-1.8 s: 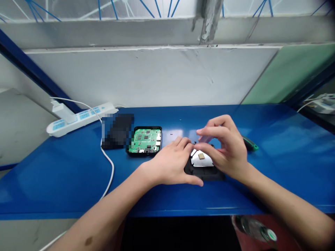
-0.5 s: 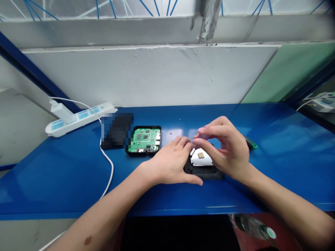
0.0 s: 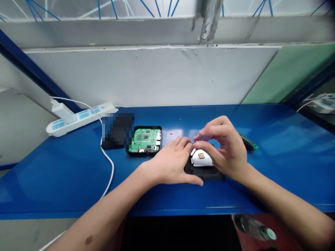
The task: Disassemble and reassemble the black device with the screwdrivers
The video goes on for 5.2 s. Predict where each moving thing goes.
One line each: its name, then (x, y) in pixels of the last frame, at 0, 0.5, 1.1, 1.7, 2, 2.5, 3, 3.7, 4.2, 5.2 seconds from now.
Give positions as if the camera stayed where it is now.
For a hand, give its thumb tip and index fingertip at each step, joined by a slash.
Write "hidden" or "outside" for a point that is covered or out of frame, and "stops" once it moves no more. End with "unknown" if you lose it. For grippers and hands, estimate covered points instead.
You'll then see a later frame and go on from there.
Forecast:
clear and red handled screwdriver: (200, 137) (201, 137) (202, 139) (201, 139) (212, 134) (203, 138) (204, 138) (204, 138) (212, 126) (214, 125)
silver metal plate with thermal pad: (202, 157) (202, 157) (202, 157) (202, 157) (202, 157) (202, 157) (202, 157) (202, 157) (202, 157) (196, 162)
tiny black screw: hidden hidden hidden hidden hidden (191, 155) (192, 156) (192, 156) (196, 141) (196, 141)
left hand: (205, 187)/(198, 148) (206, 187)/(199, 147) (206, 187)/(197, 149) (206, 187)/(197, 149) (205, 187)/(195, 152) (205, 188)/(195, 152) (204, 187)/(195, 150) (204, 188)/(195, 151) (201, 195)/(192, 151) (201, 165)/(192, 147)
right hand: (196, 144)/(200, 134) (197, 144)/(200, 132) (205, 137)/(201, 126) (205, 138)/(201, 124) (220, 121)/(221, 109) (210, 126)/(211, 118) (207, 129)/(208, 119) (211, 128)/(211, 119) (220, 117)/(222, 110) (223, 114)/(224, 108)

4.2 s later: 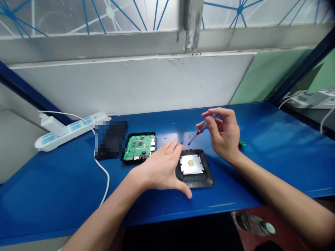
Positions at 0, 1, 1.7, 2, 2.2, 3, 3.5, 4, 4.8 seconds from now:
silver metal plate with thermal pad: (191, 164) (190, 164) (191, 164) (191, 164) (191, 164) (189, 161) (189, 151) (186, 146) (182, 140)
left hand: (197, 197)/(186, 154) (195, 167)/(186, 150) (198, 199)/(193, 154) (196, 197)/(192, 154) (195, 197)/(191, 154) (191, 192)/(188, 156) (191, 167)/(190, 142) (183, 155)/(183, 138) (179, 146)/(179, 133)
right hand: (207, 119)/(208, 113) (210, 116)/(211, 112) (200, 131)/(196, 126) (198, 128)/(197, 122) (194, 133)/(196, 136) (194, 173)/(192, 156) (193, 161)/(189, 145) (189, 154)/(187, 138) (188, 150)/(185, 131)

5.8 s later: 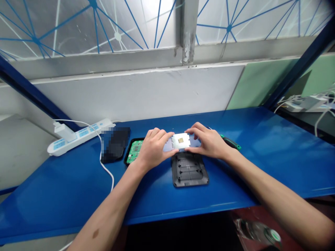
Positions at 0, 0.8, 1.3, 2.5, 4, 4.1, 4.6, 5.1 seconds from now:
left hand: (177, 148)/(174, 135) (182, 151)/(179, 138) (185, 154)/(182, 138) (177, 150)/(174, 137) (186, 154)/(179, 136) (186, 155)/(179, 136) (187, 159)/(182, 141) (182, 153)/(178, 134)
right hand: (186, 148)/(186, 134) (180, 160)/(179, 135) (180, 155)/(179, 139) (184, 150)/(183, 136) (182, 168)/(176, 135) (180, 166)/(175, 137) (181, 163)/(178, 142) (184, 152)/(182, 137)

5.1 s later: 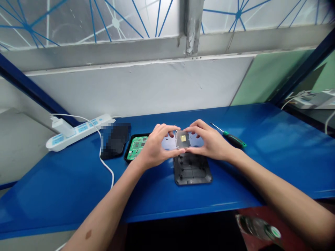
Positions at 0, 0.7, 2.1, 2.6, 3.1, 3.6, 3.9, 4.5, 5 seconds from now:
clear and red handled screwdriver: hidden hidden hidden (201, 131) (204, 121) (197, 127) (196, 127) (204, 124) (201, 130)
silver metal plate with thermal pad: (183, 139) (182, 140) (191, 162) (191, 162) (190, 163) (190, 163) (191, 163) (188, 165) (186, 164)
tiny black screw: hidden hidden (190, 145) (190, 145) (190, 145) (190, 145) (190, 145) (195, 149) (195, 152)
left hand: (184, 149)/(180, 130) (179, 148)/(176, 133) (192, 175)/(187, 157) (191, 171)/(190, 153) (192, 173)/(191, 158) (191, 172)/(191, 159) (191, 172)/(194, 157) (189, 167)/(186, 162) (187, 176)/(188, 161)
right hand: (186, 149)/(184, 133) (188, 149)/(185, 132) (194, 127)/(196, 127) (197, 133)/(198, 128) (202, 121)/(200, 108) (196, 126)/(197, 115) (196, 126)/(197, 115) (204, 118)/(206, 108) (201, 121)/(203, 114)

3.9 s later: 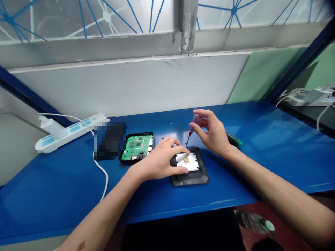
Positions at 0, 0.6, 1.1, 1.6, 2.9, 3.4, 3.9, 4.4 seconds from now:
clear and red handled screwdriver: (193, 125) (200, 123) (197, 128) stops
tiny black screw: (186, 144) (192, 148) (192, 151) (190, 154) (190, 155) (191, 155) stops
left hand: (188, 171)/(190, 156) (186, 166)/(183, 161) (184, 175)/(185, 160) (184, 175)/(185, 159) (185, 176)/(189, 159) stops
right hand: (192, 124)/(193, 113) (200, 116)/(203, 106) (197, 119)/(199, 112) (194, 121)/(196, 114) stops

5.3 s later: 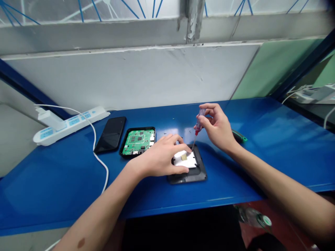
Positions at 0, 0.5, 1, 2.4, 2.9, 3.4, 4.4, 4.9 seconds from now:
left hand: (187, 171)/(191, 155) (188, 171)/(191, 155) (187, 171)/(189, 154) (188, 189)/(190, 147) (186, 185)/(191, 147) stops
right hand: (198, 116)/(200, 109) (198, 117)/(200, 109) (200, 120)/(200, 111) (194, 128)/(197, 117) (201, 122)/(196, 113) (195, 128)/(192, 115) (206, 124)/(194, 107) (195, 128)/(190, 113)

